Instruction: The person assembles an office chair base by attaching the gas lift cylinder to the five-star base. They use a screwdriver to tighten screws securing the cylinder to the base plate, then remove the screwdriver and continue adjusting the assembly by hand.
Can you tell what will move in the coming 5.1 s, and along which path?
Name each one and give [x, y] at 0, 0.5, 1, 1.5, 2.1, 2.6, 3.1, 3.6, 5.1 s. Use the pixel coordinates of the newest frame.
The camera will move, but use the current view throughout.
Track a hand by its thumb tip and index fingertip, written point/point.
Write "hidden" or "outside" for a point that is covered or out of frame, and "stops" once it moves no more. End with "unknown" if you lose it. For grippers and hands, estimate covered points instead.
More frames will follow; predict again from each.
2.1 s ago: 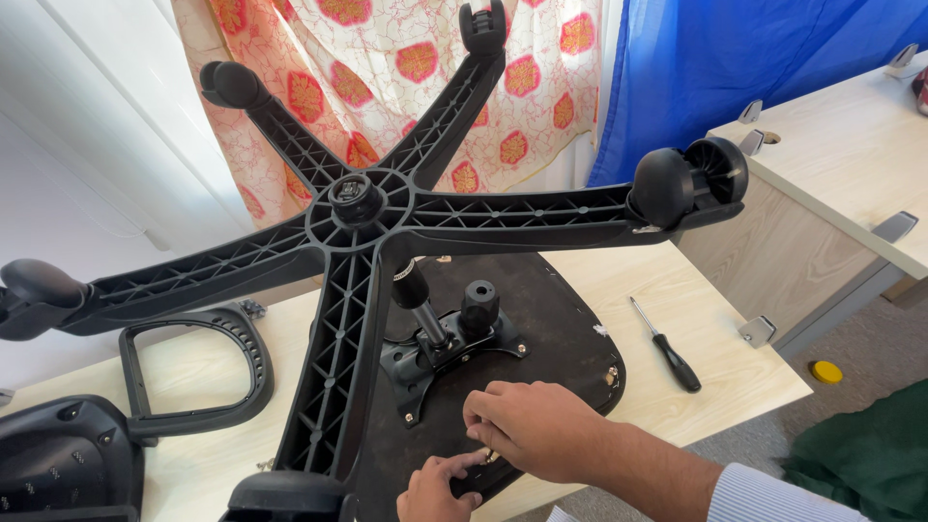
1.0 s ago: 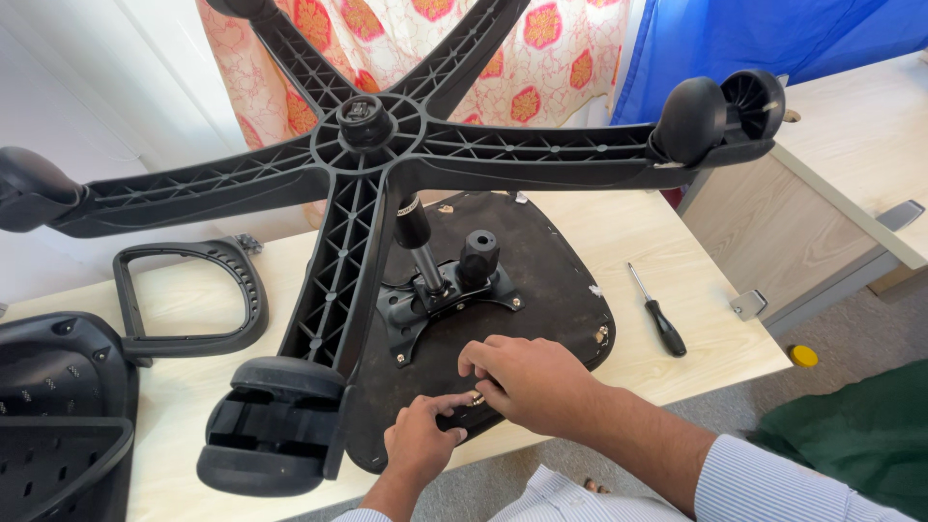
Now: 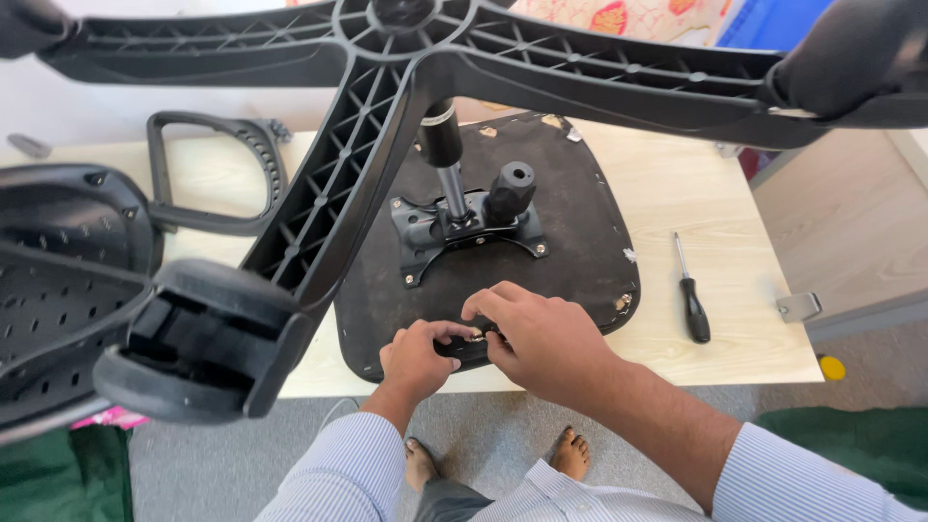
short black-handled screwdriver: [490, 328] [487, 323] [504, 314] [504, 338] [497, 333] [495, 337] [491, 324] [493, 325] [487, 317]
left hand: [458, 368]/[470, 335] [471, 368]/[469, 334] [471, 373]/[470, 343] [476, 377]/[471, 348] [469, 370]/[467, 341] [472, 373]/[469, 343] stops
right hand: [493, 336]/[478, 319] [483, 320]/[478, 311] [491, 332]/[487, 300] [493, 351]/[489, 338] [484, 339]/[477, 328] [484, 349]/[474, 320] [473, 336]/[470, 325] [475, 339]/[482, 319] [482, 332]/[475, 308]

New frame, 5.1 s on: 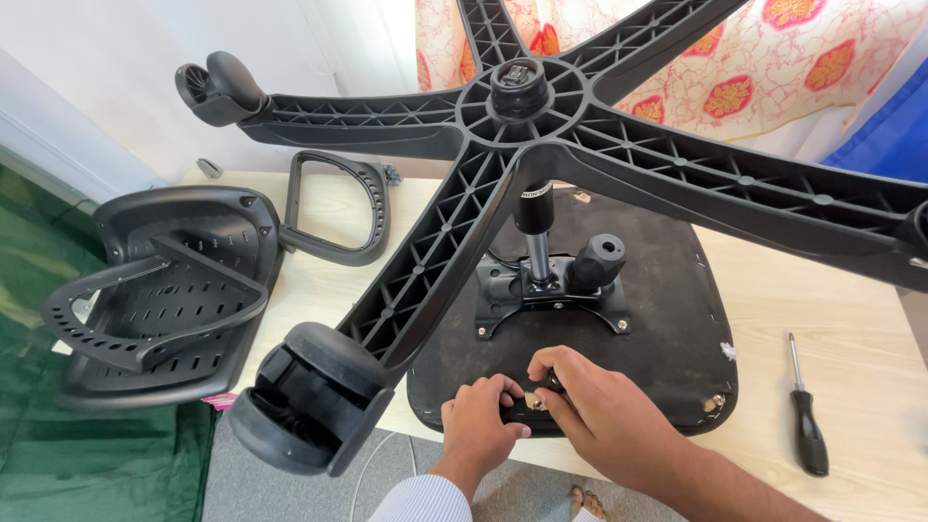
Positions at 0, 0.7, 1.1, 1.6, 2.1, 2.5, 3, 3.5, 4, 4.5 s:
short black-handled screwdriver: [551, 381] [532, 391] [547, 381] [546, 390] [537, 396] [537, 396] [540, 389] [534, 401] [541, 378] [544, 376]
right hand: [544, 396]/[540, 369] [530, 408]/[518, 386] [535, 396]/[531, 366] [531, 404]/[513, 363] [532, 411]/[507, 361] [529, 409]/[510, 367] [531, 404]/[515, 370] [532, 411]/[513, 382] [542, 393]/[519, 360] [547, 387]/[528, 351]

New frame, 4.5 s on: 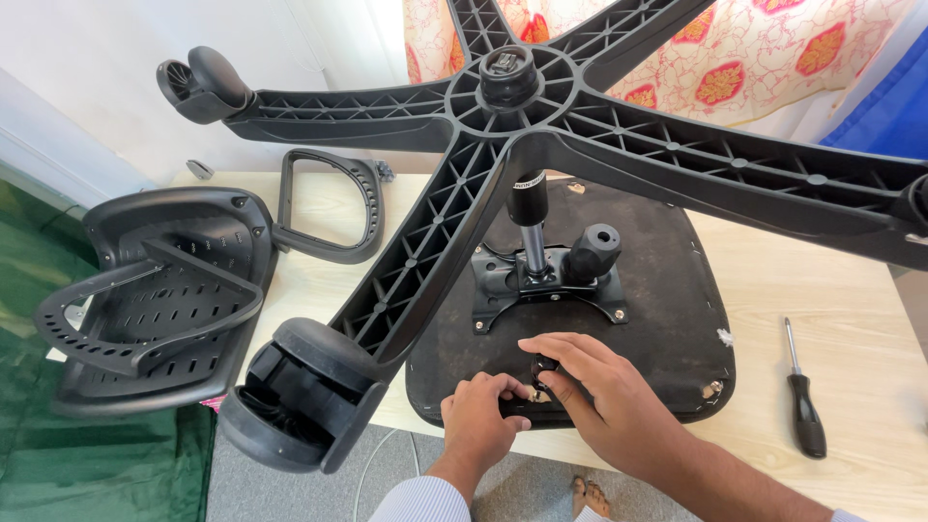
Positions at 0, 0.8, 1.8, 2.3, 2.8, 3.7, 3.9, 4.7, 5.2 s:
left hand: [528, 428]/[525, 402] [528, 427]/[525, 400] [541, 417]/[525, 399] [535, 406]/[525, 402] stops
right hand: [547, 379]/[527, 344] [537, 390]/[522, 355] [555, 393]/[531, 359] [556, 382]/[529, 355] [534, 368]/[516, 337] [536, 364]/[514, 331] [530, 383]/[516, 351] [550, 381]/[531, 342] [548, 385]/[532, 348]

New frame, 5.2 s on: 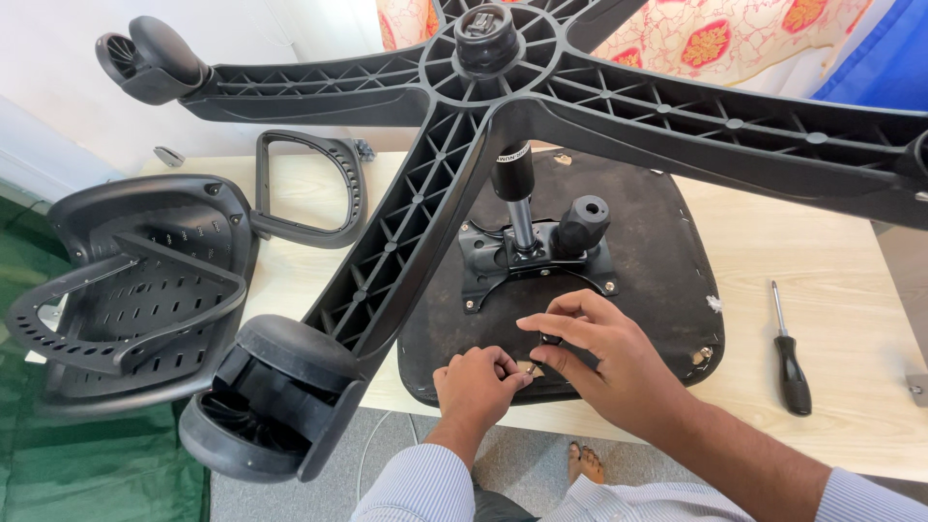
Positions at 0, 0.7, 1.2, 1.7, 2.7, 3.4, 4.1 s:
short black-handled screwdriver: [548, 341] [544, 340] [542, 351] [537, 356] [538, 346] [547, 345] [543, 333]
right hand: [539, 357]/[521, 320] [545, 349]/[522, 313] [535, 365]/[516, 333] [533, 370]/[516, 345] [537, 356]/[518, 324] stops

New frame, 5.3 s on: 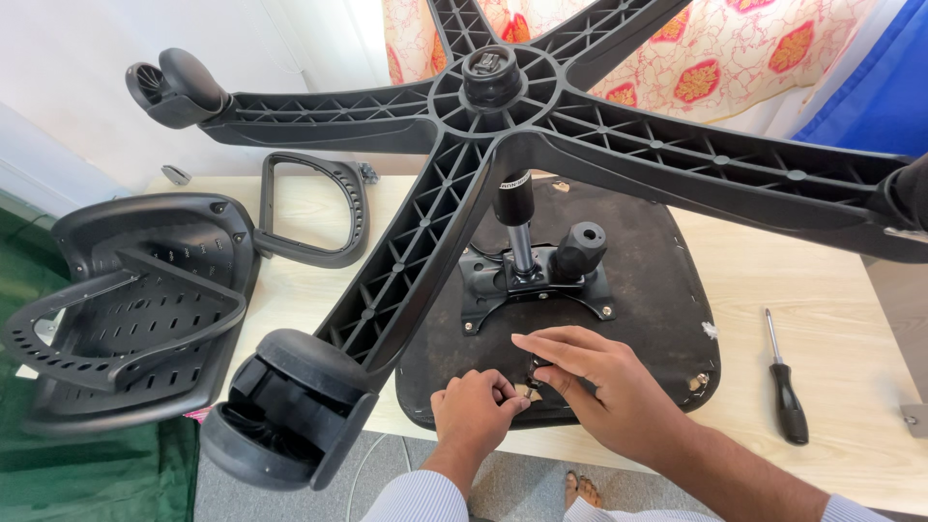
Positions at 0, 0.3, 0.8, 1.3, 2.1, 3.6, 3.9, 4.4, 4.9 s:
short black-handled screwdriver: [538, 365] [541, 366] [540, 361] [539, 357] [512, 336] [529, 357] [539, 351] [519, 361] [500, 352]
left hand: [528, 404]/[512, 409] [528, 403]/[511, 407] [532, 406]/[512, 408] [551, 403]/[525, 362] [532, 326]/[528, 327] [559, 336]/[550, 352] [537, 350]/[551, 328] [547, 364]/[531, 351] [540, 333]/[529, 352]
right hand: [542, 376]/[515, 342] [534, 382]/[514, 350] [545, 373]/[522, 335] [546, 364]/[524, 330] [598, 350]/[582, 310] [604, 428]/[606, 353] [600, 423]/[602, 352] [601, 415]/[602, 353] [600, 426]/[597, 354]

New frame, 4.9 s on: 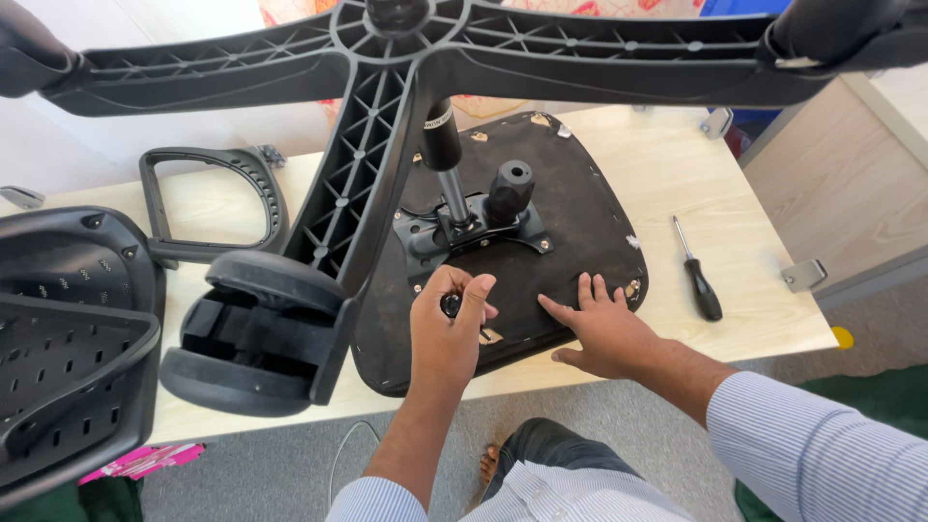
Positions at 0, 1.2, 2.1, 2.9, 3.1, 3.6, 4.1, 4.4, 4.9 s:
short black-handled screwdriver: [452, 304] [457, 325] [446, 324] [472, 312] [459, 322] [460, 309] [455, 339] [465, 325] [472, 294]
left hand: [486, 277]/[479, 299] [503, 305]/[483, 327] [481, 291]/[465, 296] [511, 302]/[474, 304] [491, 296]/[471, 310] [474, 302]/[469, 263] [495, 310]/[465, 328] [508, 299]/[494, 319] [490, 291]/[487, 263]

